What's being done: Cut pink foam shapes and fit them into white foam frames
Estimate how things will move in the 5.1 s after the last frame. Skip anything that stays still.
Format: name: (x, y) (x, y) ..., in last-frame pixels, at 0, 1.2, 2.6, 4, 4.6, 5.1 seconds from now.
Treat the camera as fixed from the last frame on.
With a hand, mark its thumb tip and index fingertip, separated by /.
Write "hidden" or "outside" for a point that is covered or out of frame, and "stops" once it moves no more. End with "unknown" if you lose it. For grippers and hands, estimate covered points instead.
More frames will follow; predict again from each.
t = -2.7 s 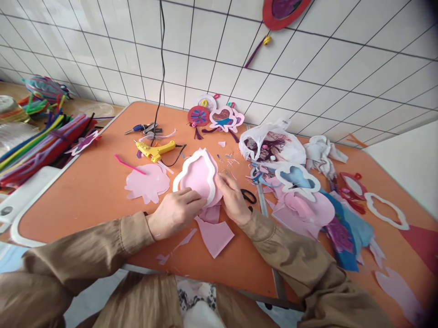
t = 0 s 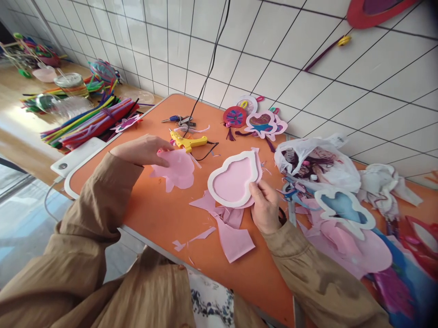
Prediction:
pink flower-shaped foam cutout: (174, 168) hidden (159, 167) stops
right hand: (249, 181)/(254, 196) (250, 183)/(257, 200) (237, 183)/(243, 185) (239, 183)/(245, 186) stops

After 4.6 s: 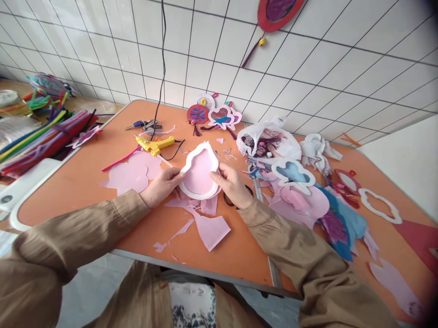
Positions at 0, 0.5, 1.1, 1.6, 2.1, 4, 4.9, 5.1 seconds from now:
white gourd-shaped foam frame: (200, 171) (200, 171) (199, 169) (199, 168) (188, 153) hidden (231, 169) (229, 170)
pink gourd-shaped foam piece: (201, 173) (201, 173) (202, 170) (203, 169) (210, 166) hidden (234, 172) (232, 173)
left hand: (194, 172)/(186, 182) (194, 173)/(185, 182) (194, 172)/(184, 181) (192, 171)/(182, 180) (176, 161)/(177, 167) (125, 163)/(115, 156) (130, 171)/(128, 161) (131, 172)/(128, 161)
right hand: (207, 173)/(209, 175) (207, 173)/(211, 176) (209, 172)/(217, 178) (214, 166)/(225, 178) (218, 164)/(228, 174) unknown

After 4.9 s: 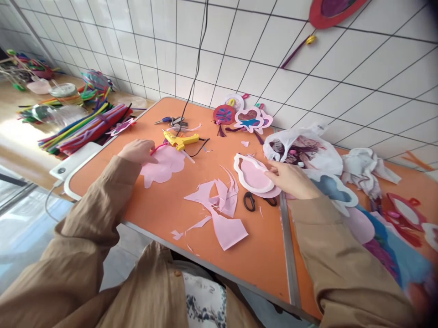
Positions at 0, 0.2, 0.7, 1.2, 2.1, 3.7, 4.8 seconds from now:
white gourd-shaped foam frame: (254, 173) (253, 174) (268, 173) stops
pink gourd-shaped foam piece: (257, 176) (255, 176) (270, 173) stops
pink flower-shaped foam cutout: (157, 168) (155, 168) (156, 167) (156, 166) (162, 151) (160, 160) (159, 159)
large pink foam offcut: (224, 226) (224, 226) (224, 226) (211, 205) (406, 188) hidden hidden
small pink foam offcut: (228, 200) (228, 200) (228, 200) (228, 200) (228, 200) (303, 193) hidden
left hand: (155, 161)/(153, 152) (155, 162)/(154, 152) (152, 158)/(152, 149) (151, 158)/(149, 153) (154, 139)/(150, 128) (155, 158)/(153, 150) (151, 151)/(153, 143)
right hand: (267, 172)/(263, 167) (265, 169)/(262, 162) (236, 189)/(225, 181) (219, 212)/(212, 217) (383, 188)/(396, 186) (283, 215)/(272, 209) (266, 209)/(265, 190)

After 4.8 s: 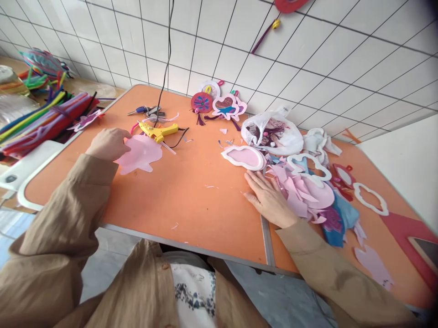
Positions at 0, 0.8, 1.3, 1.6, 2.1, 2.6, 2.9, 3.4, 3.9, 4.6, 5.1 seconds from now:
pink flower-shaped foam cutout: (136, 154) (133, 149) (160, 149) (180, 148) (194, 160) (193, 160) (193, 160) (207, 144) (199, 151) (195, 157) (193, 160)
pink flower-shaped foam cutout: (150, 151) (150, 151) (150, 151) (149, 151) (149, 151) (145, 155) (143, 158) (157, 132) (192, 149) (193, 156) (191, 159)
left hand: (127, 147)/(129, 138) (125, 138)/(123, 138) unknown
right hand: (245, 191)/(243, 174) (205, 211)/(200, 183) (186, 165)/(184, 151) (193, 157)/(191, 152) (204, 160)/(205, 161) (203, 161)/(205, 164) (203, 161)/(205, 164) (209, 154)/(213, 155) (204, 156)/(205, 158) (206, 155)/(210, 158) (203, 159)/(214, 167)

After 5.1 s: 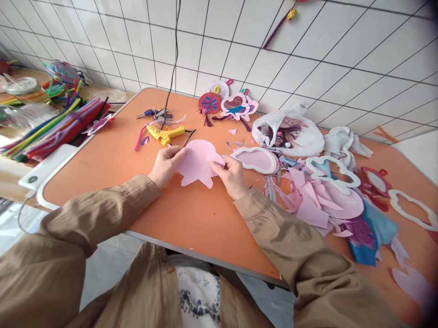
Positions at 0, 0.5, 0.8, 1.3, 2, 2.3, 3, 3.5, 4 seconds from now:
left hand: (193, 148)/(185, 159) (195, 149)/(180, 163) (196, 152)/(181, 165) (197, 154)/(182, 167) (187, 146)/(183, 162) (186, 143)/(185, 161) (203, 164)/(191, 168) (200, 161)/(188, 165) (200, 165)/(193, 168)
right hand: (210, 162)/(221, 170) (207, 163)/(218, 173) (210, 159)/(217, 172) (210, 159)/(209, 166) (213, 161)/(214, 168) (214, 161)/(214, 168) (216, 155)/(221, 164) (221, 154)/(221, 166) (210, 162)/(216, 172)

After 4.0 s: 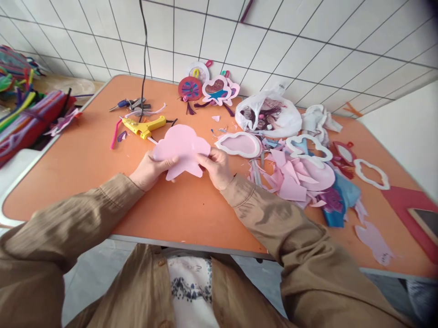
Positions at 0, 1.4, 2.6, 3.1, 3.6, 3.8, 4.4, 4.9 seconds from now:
pink flower-shaped foam cutout: (182, 151) (174, 144) (165, 135) (168, 140) (182, 150) (162, 131) (181, 146) (173, 139)
pink flower-shaped foam cutout: (181, 150) (173, 143) (165, 134) (167, 139) (182, 149) (162, 130) (180, 145) (172, 138)
black-handled scissors: hidden (285, 126) (188, 151) (192, 157) (205, 178) (217, 145) (220, 137) (219, 140)
left hand: (184, 157)/(178, 162) (177, 152)/(170, 160) (169, 142)/(172, 135) (168, 148)/(176, 141) (180, 155)/(183, 149) (169, 140)/(170, 135) (185, 152)/(180, 162) (182, 149)/(176, 152)
right hand: (194, 153)/(202, 163) (287, 128)/(294, 124) (220, 173)/(215, 176) (218, 155)/(208, 151) (204, 174)/(193, 161) (213, 157)/(214, 144) (195, 149)/(211, 140) (202, 150)/(209, 145)

